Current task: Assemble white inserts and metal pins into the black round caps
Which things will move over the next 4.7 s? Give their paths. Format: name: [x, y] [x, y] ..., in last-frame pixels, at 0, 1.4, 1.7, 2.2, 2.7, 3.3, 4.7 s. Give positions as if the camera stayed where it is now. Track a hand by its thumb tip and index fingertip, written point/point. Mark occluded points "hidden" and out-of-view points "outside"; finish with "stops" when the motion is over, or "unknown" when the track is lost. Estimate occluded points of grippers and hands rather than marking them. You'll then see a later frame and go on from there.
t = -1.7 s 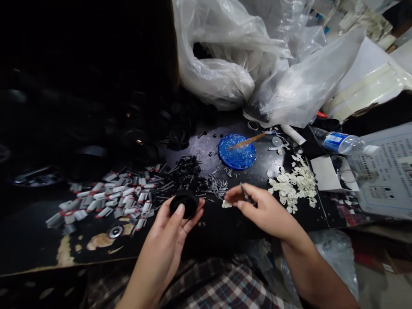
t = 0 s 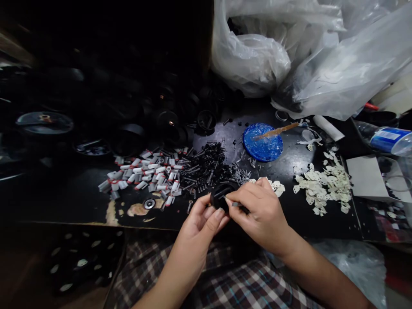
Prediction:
black round cap: [222, 196] [211, 189] [219, 194] [220, 201] [195, 219] hidden hidden
small metal-tipped hand tool: [239, 206] [240, 206] [236, 210] [237, 222] [227, 231] [216, 197] [191, 172]
flat white insert: hidden [225, 198] [223, 199] [223, 205] [197, 223] hidden hidden
left hand: [223, 207]/[218, 195] [207, 196]/[213, 191] [214, 202]/[213, 191] [219, 205]/[215, 199] [186, 221]/[185, 214] [136, 152]/[136, 145] [106, 183]/[111, 175]
right hand: [233, 200]/[228, 204] [232, 203]/[227, 204] [232, 203]/[223, 204] [228, 212]/[223, 214] [211, 226]/[208, 230] [210, 202]/[195, 197] [188, 171]/[190, 174]

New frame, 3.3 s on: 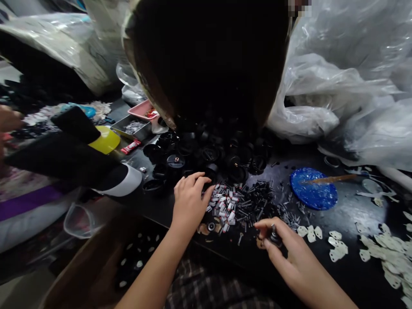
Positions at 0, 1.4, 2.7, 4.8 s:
black round cap: hidden [204, 205] [227, 215] [244, 222]
small metal-tipped hand tool: [273, 234] [246, 205] hidden hidden
left hand: [214, 184]/[214, 179] [203, 205]/[203, 199] [227, 215]/[227, 204] [243, 223]/[238, 213]
right hand: [267, 238]/[256, 230] [244, 204]/[245, 207] [251, 203]/[248, 202] [316, 190]/[317, 190]

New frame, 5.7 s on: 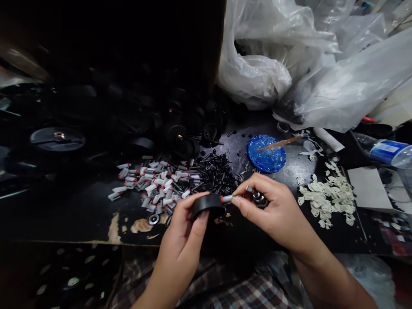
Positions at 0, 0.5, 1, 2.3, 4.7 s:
black round cap: [208, 206] [212, 214] [219, 245] [196, 216] [206, 220]
small metal-tipped hand tool: [256, 197] [256, 211] [254, 228] [236, 220] [239, 224]
white insert with red tip: [227, 198] [228, 208] hidden hidden hidden
left hand: [205, 210]/[206, 195] [212, 212]/[214, 201] [218, 241]/[222, 233] [195, 215]/[196, 208] [205, 220]/[202, 206]
right hand: [234, 198]/[235, 201] [234, 210]/[234, 209] [230, 245]/[233, 248] [221, 217]/[218, 214] [231, 232]/[224, 216]

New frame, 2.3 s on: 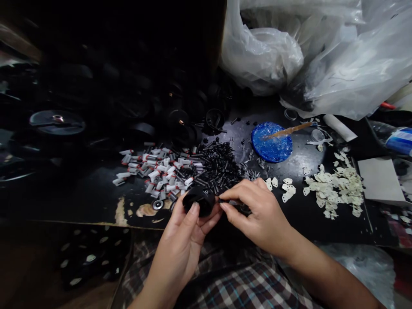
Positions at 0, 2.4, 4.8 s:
black round cap: [199, 202] [208, 206] hidden
folded white tissue: [340, 128] [340, 128] [384, 199]
left hand: [198, 201]/[198, 194] [208, 206]/[205, 192] unknown
right hand: [224, 203]/[220, 200] [234, 218]/[227, 202] [348, 195]/[340, 196]

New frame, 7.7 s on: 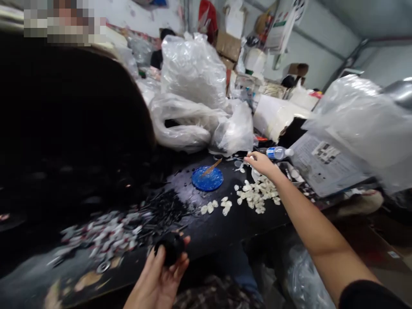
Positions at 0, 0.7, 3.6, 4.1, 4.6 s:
black round cap: hidden [165, 253] [205, 248] [149, 248] [161, 232]
small metal-tipped hand tool: [254, 158] [218, 241] hidden [271, 268] [195, 217]
right hand: [243, 158]/[241, 158] [201, 244]/[193, 232] unknown

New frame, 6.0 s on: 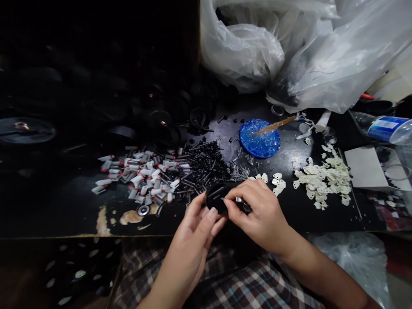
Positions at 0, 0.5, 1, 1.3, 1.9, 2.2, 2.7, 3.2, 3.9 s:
black round cap: [218, 197] [225, 202] [217, 196] [217, 191] [215, 198] [218, 199] [215, 204] hidden hidden
small metal-tipped hand tool: [242, 203] [240, 208] [272, 180] [250, 203] [240, 215] [240, 215] [237, 219] [205, 203] [209, 205]
flat white insert: hidden hidden hidden [232, 202] [222, 203] [222, 203] [217, 206] hidden hidden
left hand: [209, 202]/[207, 190] [223, 211]/[219, 198] [214, 199]/[208, 192] [211, 196]/[217, 194] [211, 205]/[207, 193] [216, 209]/[213, 195] [216, 205]/[209, 200] outside [90, 162]/[93, 153]
right hand: [230, 199]/[229, 205] [227, 203]/[226, 208] [267, 178]/[266, 177] [238, 203]/[235, 204] [229, 208]/[221, 208] [229, 209]/[222, 208] [220, 215]/[218, 219] [203, 208]/[181, 191] [187, 215]/[178, 203]

